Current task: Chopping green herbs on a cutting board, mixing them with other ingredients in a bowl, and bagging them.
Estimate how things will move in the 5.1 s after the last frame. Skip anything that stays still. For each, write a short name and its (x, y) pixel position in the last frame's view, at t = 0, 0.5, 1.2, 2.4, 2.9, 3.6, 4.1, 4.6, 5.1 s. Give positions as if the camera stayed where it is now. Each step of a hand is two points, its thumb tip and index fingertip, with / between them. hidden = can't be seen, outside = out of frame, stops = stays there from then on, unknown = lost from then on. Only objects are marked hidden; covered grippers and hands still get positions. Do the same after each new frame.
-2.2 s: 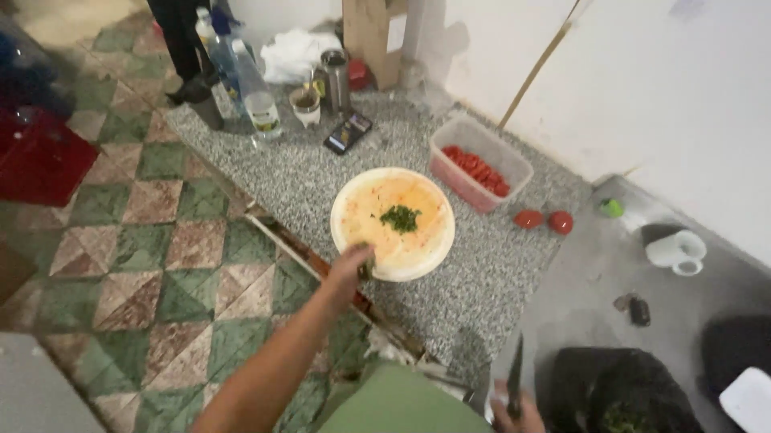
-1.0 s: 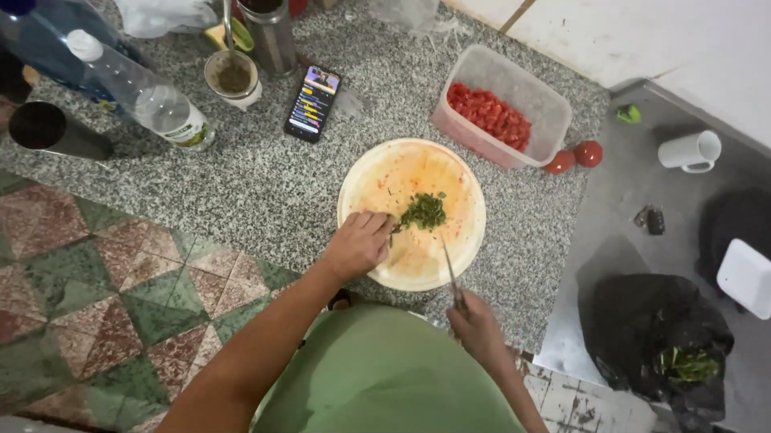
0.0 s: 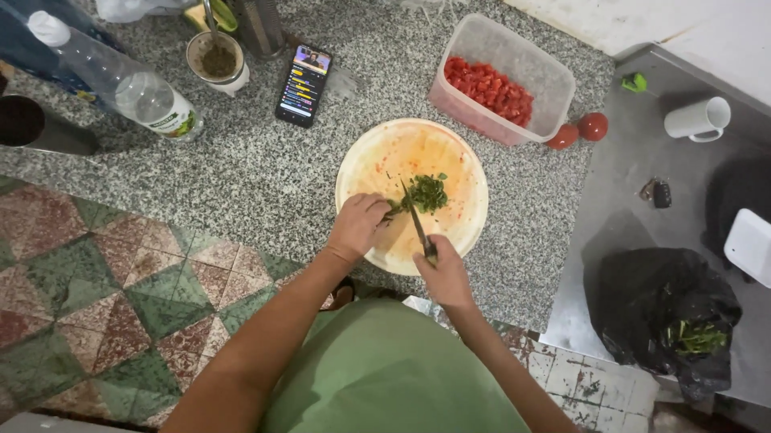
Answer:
kitchen knife: (417, 223) (400, 186) (445, 194) (440, 231) (433, 269) (500, 336) (463, 301) (409, 232) (401, 201)
bunch of green herbs: (395, 208) (391, 210) (392, 216) (380, 214) (380, 214) (380, 214) (395, 214) stops
left hand: (391, 220)/(392, 208) (388, 220)/(386, 213) (396, 234)/(397, 200) (414, 275)/(429, 271) (311, 263)/(307, 281) (364, 256)/(380, 222) (380, 221)/(394, 216) (398, 216)/(392, 215) (393, 211)/(387, 211)
right hand: (411, 260)/(421, 244) (400, 218)/(407, 205) (431, 231)/(440, 220) (421, 273)/(427, 259) (424, 305)/(426, 294) (487, 369)/(490, 357) (451, 333)/(456, 340) (408, 265)/(411, 232) (406, 235)/(407, 209)

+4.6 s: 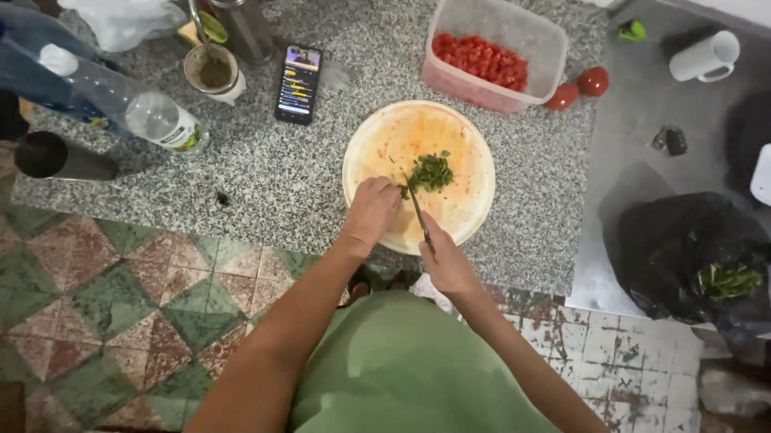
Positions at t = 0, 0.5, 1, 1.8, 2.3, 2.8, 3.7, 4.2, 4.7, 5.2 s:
kitchen knife: (417, 209) (406, 180) (401, 179) (400, 190) (399, 196) (402, 212) (387, 182) (387, 194) (398, 222) (414, 200)
left hand: (406, 198)/(401, 198) (400, 193)/(394, 194) (396, 196)/(393, 196) (395, 204)/(396, 192) (393, 199)/(395, 194) (395, 200)/(391, 198) (387, 200)/(383, 201) (386, 209)/(385, 200) (386, 205)/(381, 205) (392, 200)/(390, 196)
right hand: (420, 241)/(419, 210) (414, 212)/(413, 188) (407, 214)/(406, 188) (407, 231)/(407, 205) (407, 230)/(405, 204) (411, 247)/(408, 222) (401, 220)/(396, 191) (400, 232)/(395, 206) (412, 258)/(407, 230) (422, 230)/(417, 196)

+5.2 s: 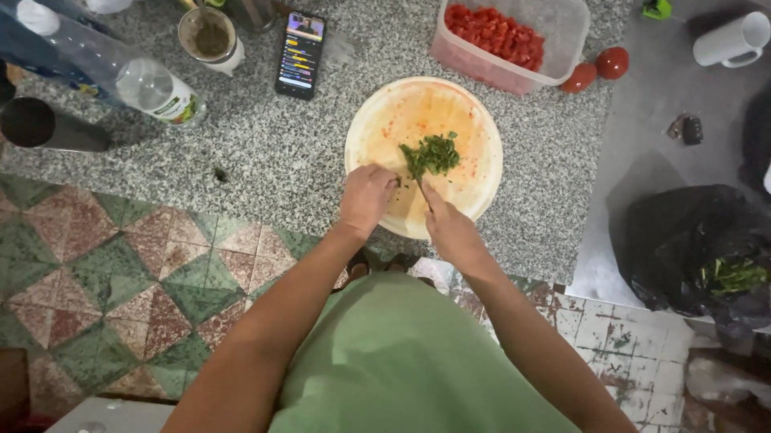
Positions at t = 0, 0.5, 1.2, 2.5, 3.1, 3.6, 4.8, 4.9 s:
kitchen knife: (420, 185) (413, 192) (404, 172) (401, 189) (400, 194) (445, 184) (466, 178) (466, 183)
bunch of green herbs: (410, 165) (407, 169) (403, 173) (402, 172) (406, 168) (431, 157) (443, 149) (443, 149)
left hand: (397, 184)/(394, 180) (407, 178)/(400, 179) (402, 184)/(400, 181) (393, 190)/(393, 176) (389, 185)/(390, 168) (403, 184)/(414, 163) (444, 195)/(470, 176) (459, 195)/(485, 185)
right hand: (427, 217)/(423, 182) (421, 228)/(418, 195) (415, 208)/(411, 178) (408, 228)/(404, 200) (410, 224)/(405, 195) (446, 217)/(444, 183) (471, 217)/(484, 192) (470, 219)/(485, 195)

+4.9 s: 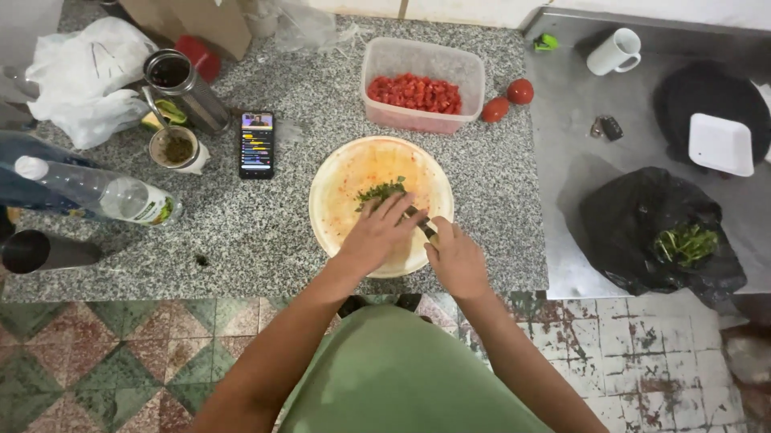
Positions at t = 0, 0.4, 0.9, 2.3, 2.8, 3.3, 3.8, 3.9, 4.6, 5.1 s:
kitchen knife: (417, 216) (426, 222) (433, 220) (424, 237) (456, 235) (460, 229) (527, 126) (528, 117) (435, 108) (448, 75)
round cream cutting board: (381, 207) (381, 207) (381, 207) (381, 207) (381, 208) (380, 215) (419, 136) (420, 130) (412, 124) (409, 121)
bunch of green herbs: (382, 192) (385, 194) (394, 202) (376, 204) (382, 205) (384, 204) (428, 111) (431, 104) (422, 94) (446, 62)
left hand: (408, 228)/(426, 214) (392, 227)/(417, 202) (365, 230)/(390, 201) (302, 212)/(342, 205) (332, 213)/(311, 206) (306, 196)/(314, 196) (346, 106)/(331, 99) (349, 99)/(326, 91) (349, 86)/(328, 68) (352, 83)/(330, 61)
right hand: (428, 247)/(435, 223) (442, 255)/(451, 231) (457, 250)/(457, 241) (435, 268)/(438, 253) (447, 238)/(455, 231) (441, 244)/(444, 236) (507, 153)/(508, 149) (508, 142)/(510, 141) (466, 124)/(459, 122) (474, 98)/(471, 92)

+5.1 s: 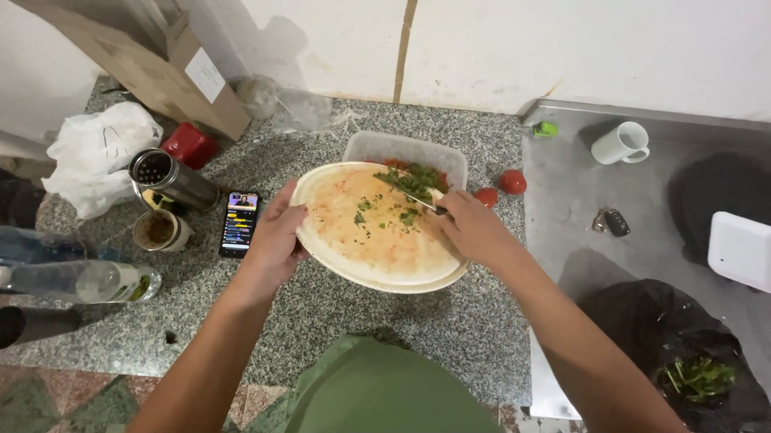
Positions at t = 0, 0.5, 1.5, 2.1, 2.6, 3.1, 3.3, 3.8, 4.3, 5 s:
kitchen knife: (414, 196) (424, 202) (400, 209) (414, 258) (430, 198) (412, 196) (412, 198) (424, 199) (429, 195) (428, 202)
round cream cutting board: (381, 227) (378, 230) (371, 239) (367, 242) (359, 255) stops
left hand: (308, 208)/(295, 179) (304, 209)/(293, 179) (294, 226)/(282, 193) (291, 229)/(280, 196) (281, 250)/(269, 206) (279, 251)/(265, 211) stops
right hand: (438, 222)/(439, 212) (453, 224)/(451, 214) (423, 233)/(416, 220) (451, 270)/(438, 264) (455, 219)/(451, 209) (436, 216)/(431, 202) (433, 220)/(429, 209) (449, 217)/(443, 207) (454, 209)/(450, 200) (456, 218)/(451, 209)

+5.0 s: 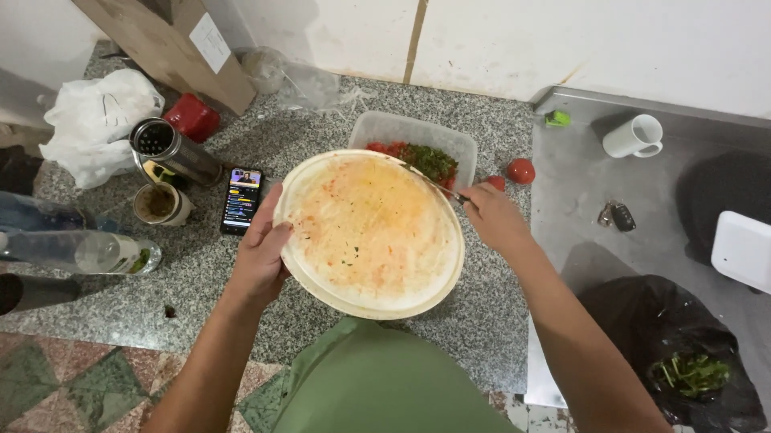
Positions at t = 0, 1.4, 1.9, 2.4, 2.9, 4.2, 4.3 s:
kitchen knife: (436, 184) (410, 202) (456, 173) (412, 179) (446, 181) (415, 180) (430, 179)
round cream cutting board: (369, 235) (369, 242) (306, 269) (308, 292) (338, 266) (351, 248) (351, 248)
bunch of green herbs: (429, 162) (429, 162) (426, 168) (404, 167) (414, 164) (423, 148) (423, 147)
left hand: (287, 228)/(275, 187) (289, 236)/(274, 194) (226, 291)/(196, 249) (241, 315)/(218, 276) (286, 287)/(262, 257) (348, 156)/(351, 137) (347, 157)/(351, 135)
right hand: (464, 202)/(459, 193) (441, 225)/(432, 211) (478, 187)/(476, 199) (429, 184)/(436, 197) (470, 190)/(474, 196) (424, 190)/(426, 181) (439, 188)/(440, 179)

